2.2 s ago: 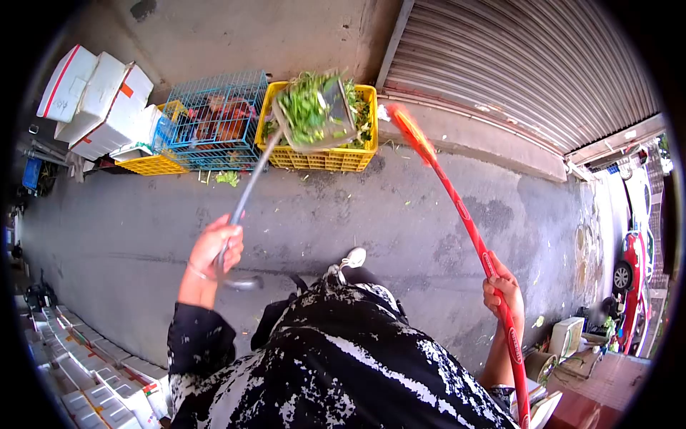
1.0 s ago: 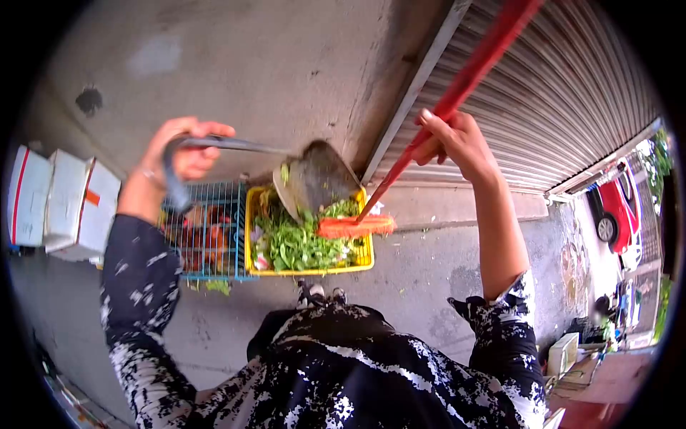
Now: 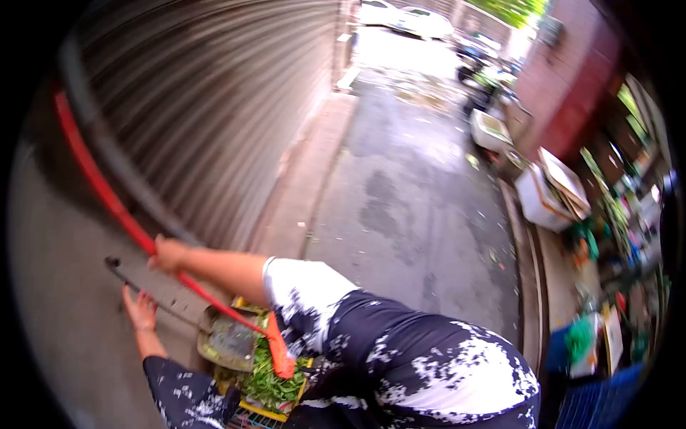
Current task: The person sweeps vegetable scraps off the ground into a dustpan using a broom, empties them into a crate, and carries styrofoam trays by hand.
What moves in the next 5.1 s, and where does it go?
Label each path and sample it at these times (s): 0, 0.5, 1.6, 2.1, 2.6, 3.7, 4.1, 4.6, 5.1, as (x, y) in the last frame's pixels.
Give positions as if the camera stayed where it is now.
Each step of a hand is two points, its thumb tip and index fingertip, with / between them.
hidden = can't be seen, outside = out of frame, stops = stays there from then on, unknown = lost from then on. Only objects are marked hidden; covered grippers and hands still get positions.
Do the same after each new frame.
red broom with orange head: (177, 273) (222, 318) stops
gray long-handled dustpan: (225, 337) (243, 316) hidden hidden hidden hidden hidden hidden hidden
stack of white styrofoam trays: (564, 182) (564, 182) (564, 182) (564, 182) (564, 182) (565, 176) (574, 183) (582, 223) (608, 262)
left hand: (121, 289)/(131, 286) (270, 326)/(274, 334) (418, 140)/(417, 142) (460, 143)/(459, 144) (513, 155)/(512, 157) (549, 161)/(545, 162) (558, 150)/(554, 152) (577, 176)/(575, 179) (597, 234)/(591, 242)
right hand: (152, 266)/(163, 242) (462, 290)/(462, 292) (487, 232)/(484, 232) (494, 208)/(492, 209) (527, 181)/(525, 182) (581, 212)/(579, 225) (587, 220)/(585, 223) (579, 237)/(577, 241) (597, 259)/(596, 263)

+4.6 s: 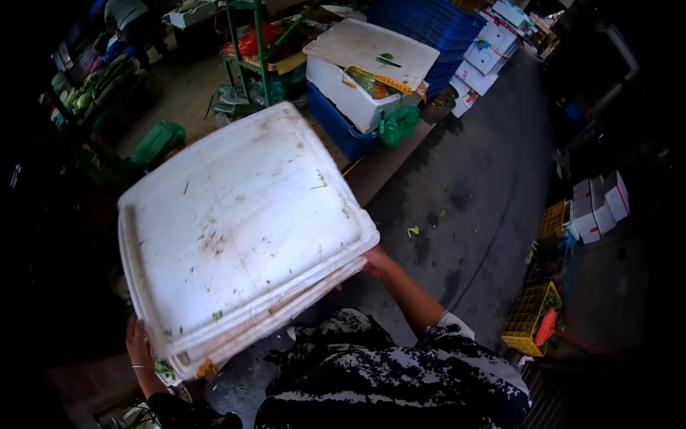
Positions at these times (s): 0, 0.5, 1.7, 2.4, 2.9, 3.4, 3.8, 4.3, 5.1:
stack of white styrofoam trays: (244, 234) (281, 107) (317, 76) (373, 45) (362, 45) (348, 36) stops
small green-handled knife: (388, 61) (388, 61) (439, 56) (424, 26) (405, 27) hidden hidden hidden (167, 220)
left hand: (145, 325)/(146, 319) (284, 176)/(286, 182) (331, 90)/(335, 93) (381, 79)/(383, 81) (336, 87)/(338, 91) (301, 264)/(300, 269) (266, 241)/(267, 242) (312, 311)/(314, 311) (208, 365)/(209, 365)
right hand: (350, 245)/(345, 239) (360, 160)/(357, 158) (438, 58)/(440, 56) (421, 27)/(424, 27) (408, 32)/(406, 30) outside outside (406, 42)/(406, 35) (156, 228)/(162, 226)

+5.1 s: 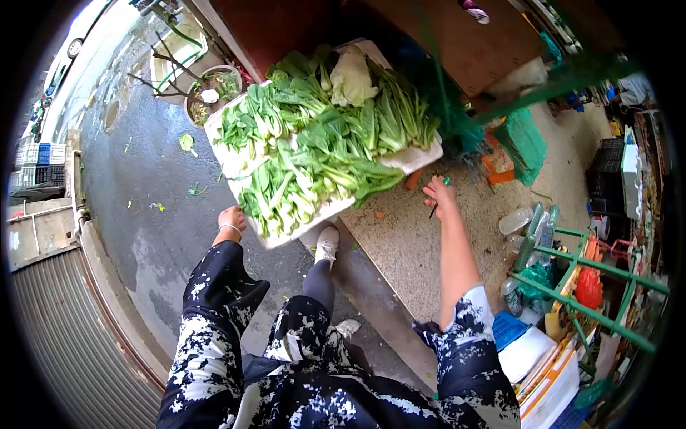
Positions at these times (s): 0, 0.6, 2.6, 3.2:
small green-handled knife: (441, 196) (439, 158) hidden hidden
styrofoam tray of leafy greens: (319, 145) (321, 135) (393, 156) (393, 156)
left hand: (237, 207)/(238, 207) (238, 177)/(240, 175) (582, 107)/(584, 110) (578, 130)/(575, 132)
right hand: (434, 175)/(434, 175) (433, 153)/(432, 163) (618, 223)/(615, 227) (622, 122)/(620, 125)

